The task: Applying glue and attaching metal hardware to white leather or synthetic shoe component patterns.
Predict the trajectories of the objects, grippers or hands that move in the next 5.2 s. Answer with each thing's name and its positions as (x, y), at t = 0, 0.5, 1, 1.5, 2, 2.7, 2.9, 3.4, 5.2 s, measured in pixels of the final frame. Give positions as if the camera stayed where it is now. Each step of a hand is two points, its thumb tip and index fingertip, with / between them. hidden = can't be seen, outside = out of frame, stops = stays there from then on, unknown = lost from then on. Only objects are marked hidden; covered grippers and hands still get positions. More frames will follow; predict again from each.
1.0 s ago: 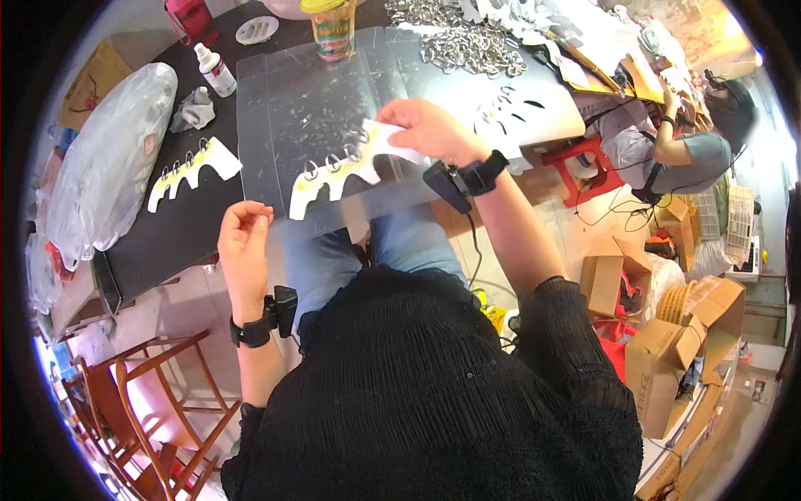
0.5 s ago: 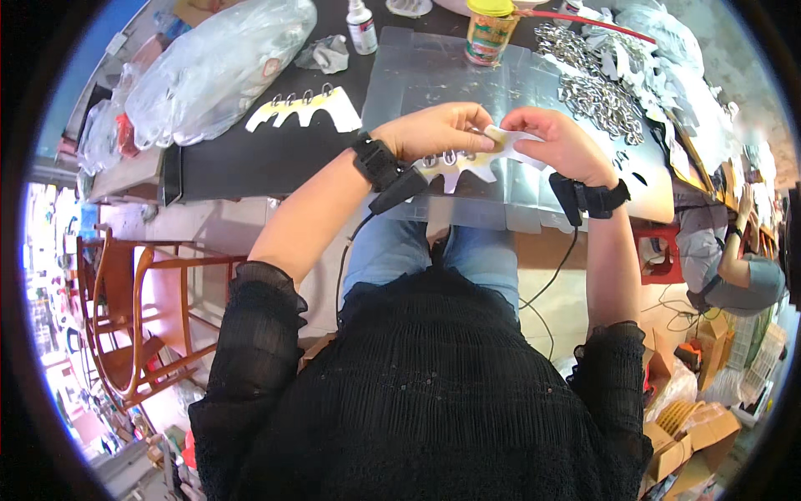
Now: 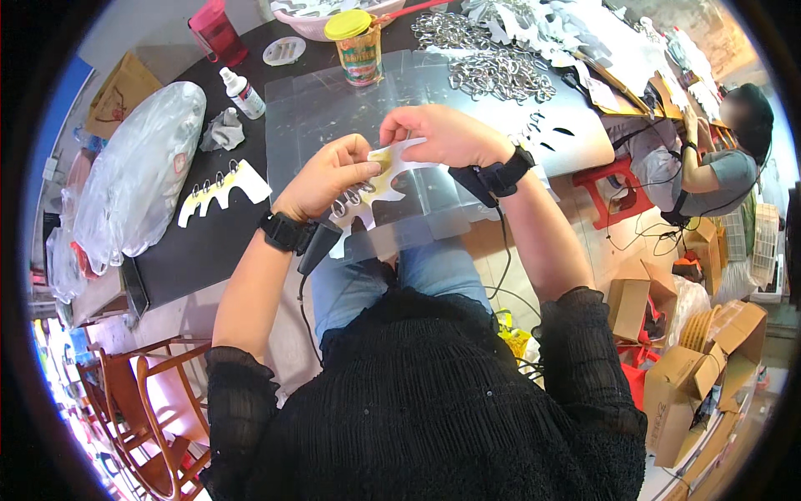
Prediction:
white leather shoe piece with metal rings: (379, 182) (379, 186) (373, 178) (388, 165) (354, 175) stops
white leather shoe piece with metal rings: (538, 132) (538, 132) (538, 132) (530, 141) (527, 121) (371, 191) (355, 194) (352, 192) (338, 199)
left hand: (377, 167)/(371, 164) (388, 159)/(373, 157) (381, 154)/(373, 150) (407, 190)/(405, 177) (480, 234)/(482, 221) (412, 198)/(399, 174) (402, 199)/(392, 180) (402, 198)/(390, 180) (395, 200)/(380, 181)
right hand: (406, 151)/(388, 141) (396, 151)/(390, 143) (419, 136)/(409, 120) (545, 120)/(530, 102) (555, 123)/(551, 117) (425, 184)/(419, 164) (414, 188)/(409, 168) (415, 186)/(403, 174) (415, 187)/(418, 183)

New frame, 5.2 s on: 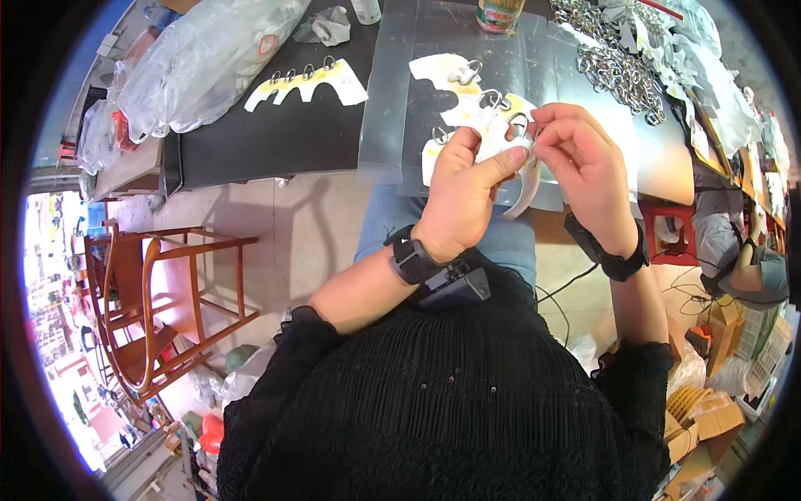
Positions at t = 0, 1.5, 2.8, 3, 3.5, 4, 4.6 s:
white leather shoe piece with metal rings: (486, 123) (492, 129) (505, 136) (507, 130) (501, 144) (497, 144) (499, 153)
left hand: (519, 151)/(506, 127) (522, 163)/(511, 149) (527, 184)/(508, 162) (532, 185)/(501, 159) (527, 185)/(511, 152) (518, 180)/(504, 146) (518, 192)/(507, 155)
right hand: (541, 147)/(547, 144) (539, 167)/(536, 145) (537, 166)/(546, 111) (542, 164)/(544, 123) (531, 173)/(518, 129) stops

